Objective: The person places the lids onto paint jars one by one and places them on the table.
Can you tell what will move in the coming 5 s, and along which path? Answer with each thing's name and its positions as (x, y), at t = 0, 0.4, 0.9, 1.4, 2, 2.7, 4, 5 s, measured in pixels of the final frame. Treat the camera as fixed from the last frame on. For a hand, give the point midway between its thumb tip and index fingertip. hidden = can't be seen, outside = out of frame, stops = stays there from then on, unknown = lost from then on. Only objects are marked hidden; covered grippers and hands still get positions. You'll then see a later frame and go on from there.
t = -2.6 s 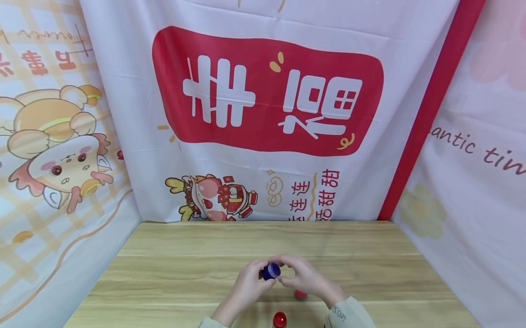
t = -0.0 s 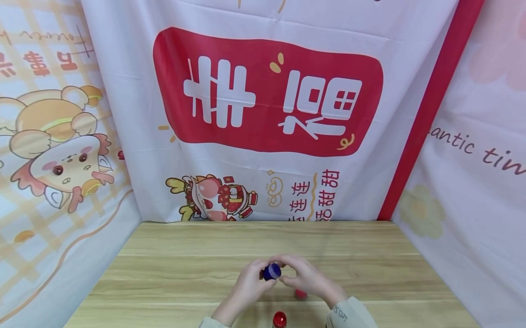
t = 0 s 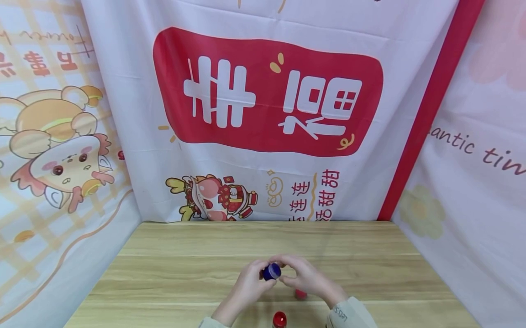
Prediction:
blue paint jar: (268, 273) (268, 273) (267, 273) (268, 272) (268, 273) (270, 271) (284, 276) (284, 285)
blue jar lid: (275, 271) (275, 270) (274, 270) (274, 269) (275, 269) (277, 268) (289, 269) (288, 278)
left hand: (272, 273) (272, 271) (271, 271) (272, 271) (272, 270) (271, 269) (264, 274) (266, 295)
right hand: (271, 269) (269, 269) (269, 267) (270, 268) (270, 268) (271, 267) (282, 270) (281, 278)

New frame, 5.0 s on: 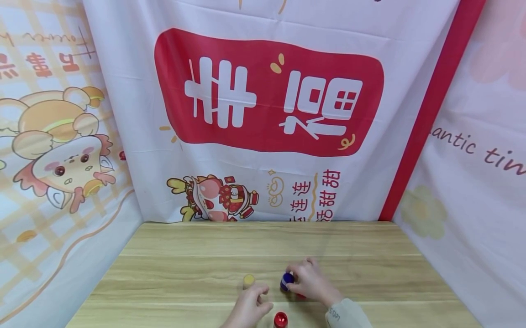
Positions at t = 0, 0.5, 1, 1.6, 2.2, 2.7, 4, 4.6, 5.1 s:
red paint jar: (280, 321) (280, 321) (280, 321) (280, 321) (280, 321) (281, 320) (268, 295) (267, 284) (269, 281)
red jar lid: (301, 295) (301, 295) (301, 295) (301, 295) (301, 295) (302, 291) (300, 277) (294, 273) (290, 272)
left hand: (267, 295) (266, 299) (267, 304) (269, 309) (275, 317) (279, 321) (271, 297) (269, 285) (270, 282)
right hand: (282, 278) (282, 280) (281, 281) (285, 279) (289, 285) (293, 292) (290, 278) (286, 274) (281, 272)

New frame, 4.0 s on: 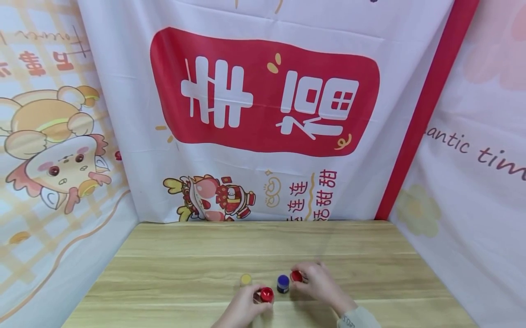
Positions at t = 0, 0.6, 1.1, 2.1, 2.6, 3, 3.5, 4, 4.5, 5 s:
red paint jar: (265, 295) (264, 284) (266, 280) stops
red jar lid: (297, 276) (291, 272) (286, 271) (276, 274) stops
left hand: (268, 297) (266, 284) (267, 281) (268, 277) stops
right hand: (287, 278) (283, 273) (277, 272) (270, 273) stops

